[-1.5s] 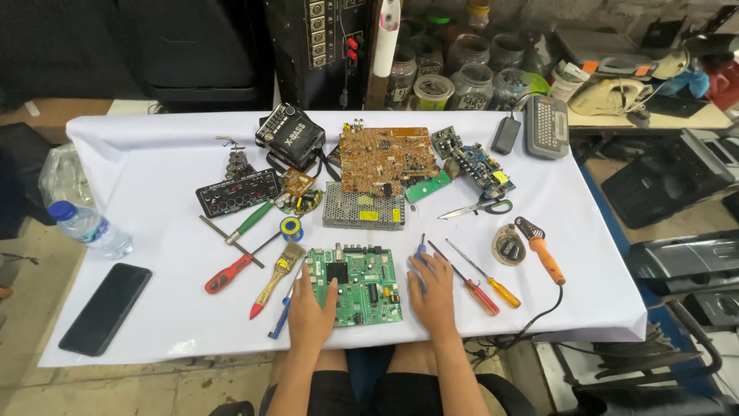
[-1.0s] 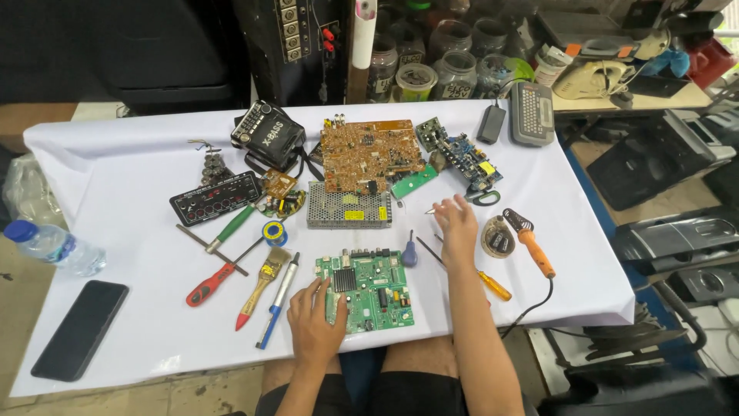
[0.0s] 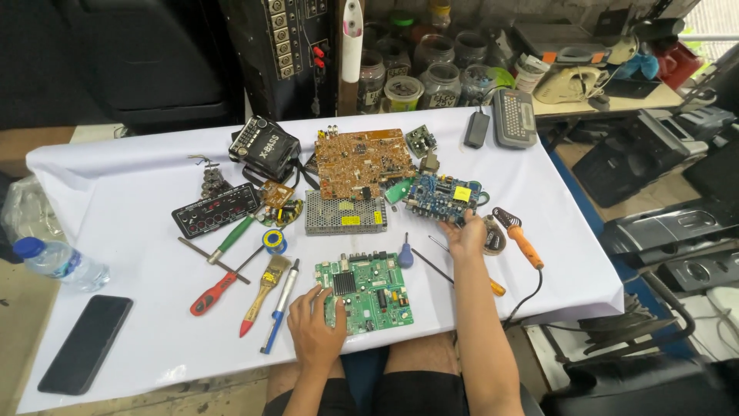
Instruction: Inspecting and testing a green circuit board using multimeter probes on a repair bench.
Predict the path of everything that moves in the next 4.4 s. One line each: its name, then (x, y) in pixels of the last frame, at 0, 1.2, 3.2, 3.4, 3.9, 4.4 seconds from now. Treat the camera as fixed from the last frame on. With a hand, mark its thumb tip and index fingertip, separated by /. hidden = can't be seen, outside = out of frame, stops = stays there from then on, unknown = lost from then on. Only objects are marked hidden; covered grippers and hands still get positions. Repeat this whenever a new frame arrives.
blue circuit board with yellow transformer: (442, 198) (428, 203) stops
left hand: (340, 304)/(330, 291) (341, 305)/(332, 293) outside outside outside outside
right hand: (465, 223)/(472, 213) (425, 232)/(429, 201) (421, 246)/(415, 240) stops

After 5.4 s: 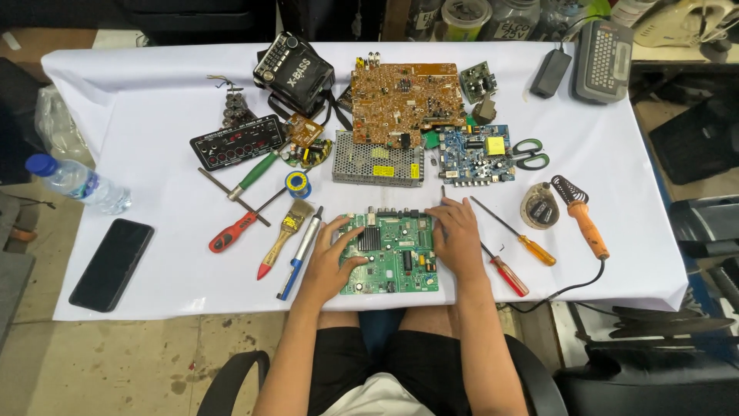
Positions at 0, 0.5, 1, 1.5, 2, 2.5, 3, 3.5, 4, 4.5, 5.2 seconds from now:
left hand: (369, 257)/(364, 229) (356, 247)/(355, 229) (354, 242)/(348, 229) (344, 237)/(342, 227) (349, 236)/(348, 225) (357, 244)/(353, 224) (381, 288)/(369, 231) (380, 280)/(363, 235) (379, 280)/(363, 232) (377, 273)/(364, 230) (375, 272)/(364, 232)
right hand: (437, 223)/(425, 212) (429, 222)/(420, 215) (433, 220)/(425, 214) (435, 221)/(427, 216) (434, 221)/(425, 216) (433, 220)/(424, 215) (414, 225)/(410, 212) (413, 225)/(413, 212) (450, 223)/(453, 206) (480, 262)/(494, 249) (499, 260)/(505, 251)

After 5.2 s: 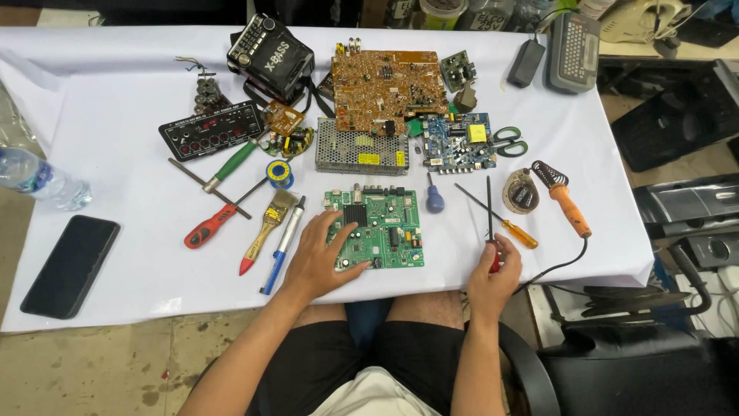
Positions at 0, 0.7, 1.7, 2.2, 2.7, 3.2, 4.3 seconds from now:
screwdriver with translucent red handle: (491, 235) (374, 268) (324, 238) (326, 240) (326, 239) (324, 233) (332, 230)
screwdriver with yellow-orange handle: (500, 218) (500, 218) (502, 220) (522, 221) (447, 211) (439, 217) (430, 237)
left hand: (367, 264)/(355, 223) (376, 287)/(389, 282) (339, 238)/(336, 236) (338, 236)/(338, 230) (339, 240)/(336, 226) (324, 227)/(335, 224) (335, 232)/(339, 226)
right hand: (490, 246)/(496, 237) (380, 299)/(400, 255) (512, 232)/(520, 219) (525, 227)/(524, 222) (415, 238)/(437, 198) (440, 242)/(443, 206) (427, 235)/(422, 235)

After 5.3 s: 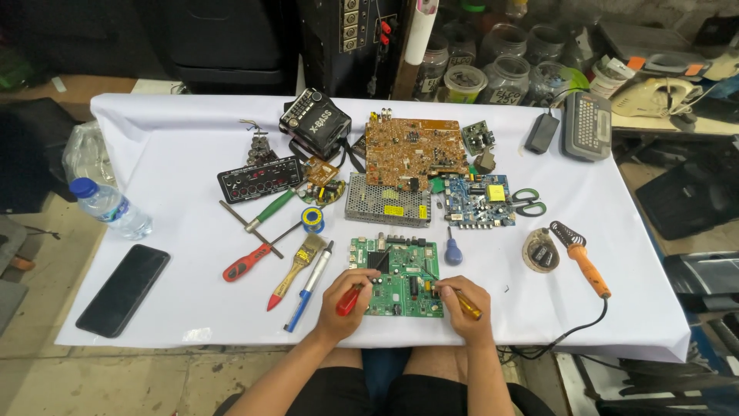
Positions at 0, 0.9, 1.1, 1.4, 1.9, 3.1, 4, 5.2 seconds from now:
screwdriver with translucent red handle: (363, 282) (359, 287) (355, 280) (355, 281) (354, 278) (352, 282) (354, 281) (387, 293)
screwdriver with yellow-orange handle: (447, 289) (438, 283) (440, 282) (418, 268) (417, 275) (413, 279) (414, 277) (460, 281)
left hand: (373, 284)/(371, 288) (367, 290)/(368, 290) (363, 284)/(364, 284) (364, 285)/(364, 286) (362, 283)/(363, 284) (360, 286)/(360, 287) (364, 285)/(364, 287) (396, 315)/(393, 305)
right hand: (443, 284)/(434, 285) (437, 288)/(428, 286) (438, 286)/(428, 283) (416, 271)/(408, 268) (410, 277)/(403, 274) (405, 283)/(398, 276) (407, 280)/(401, 274) (479, 279)/(458, 289)

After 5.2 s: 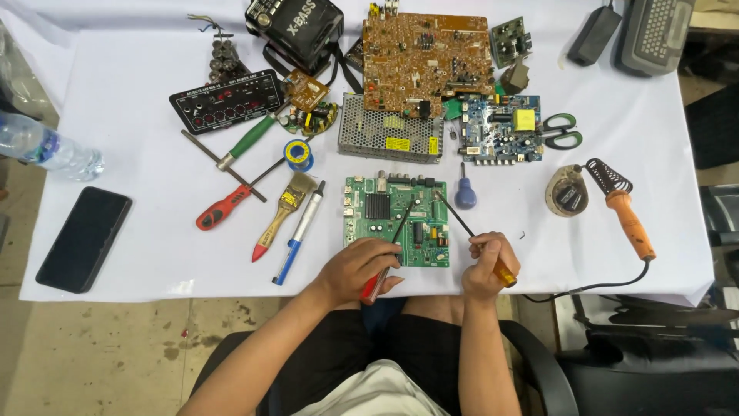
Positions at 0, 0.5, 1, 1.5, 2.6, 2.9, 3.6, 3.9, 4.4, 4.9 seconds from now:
screwdriver with yellow-orange handle: (475, 238) (471, 235) (470, 237) (456, 244) stops
right hand: (498, 238)/(471, 245) (491, 234)/(465, 241) (489, 234)/(464, 242) (470, 244)/(450, 249) (459, 247)/(443, 243) stops

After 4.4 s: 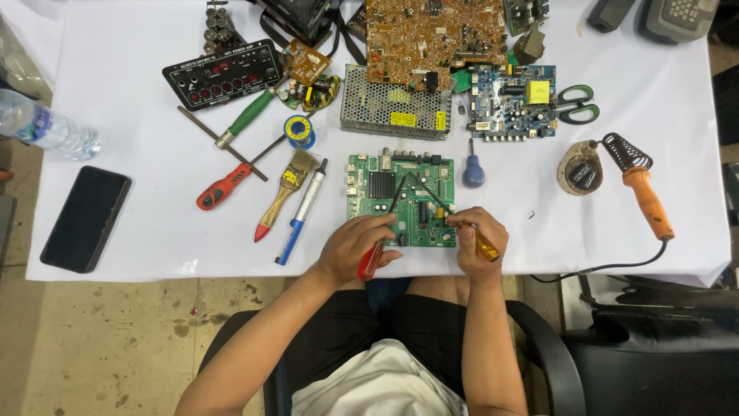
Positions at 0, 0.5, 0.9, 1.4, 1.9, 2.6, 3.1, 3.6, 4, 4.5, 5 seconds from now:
screwdriver with yellow-orange handle: (457, 220) (458, 220) (458, 222) (460, 220) (459, 219) (461, 219) (460, 222) (480, 218) (481, 231) (474, 215) (477, 217)
right hand: (467, 226)/(449, 221) (470, 228)/(451, 222) (474, 230)/(451, 224) (477, 227)/(454, 223) (473, 230)/(451, 220) (477, 232)/(455, 221) (476, 233)/(452, 225) (502, 222)/(473, 222) (510, 235)/(477, 232) (497, 217)/(469, 219) (498, 221)/(471, 221)

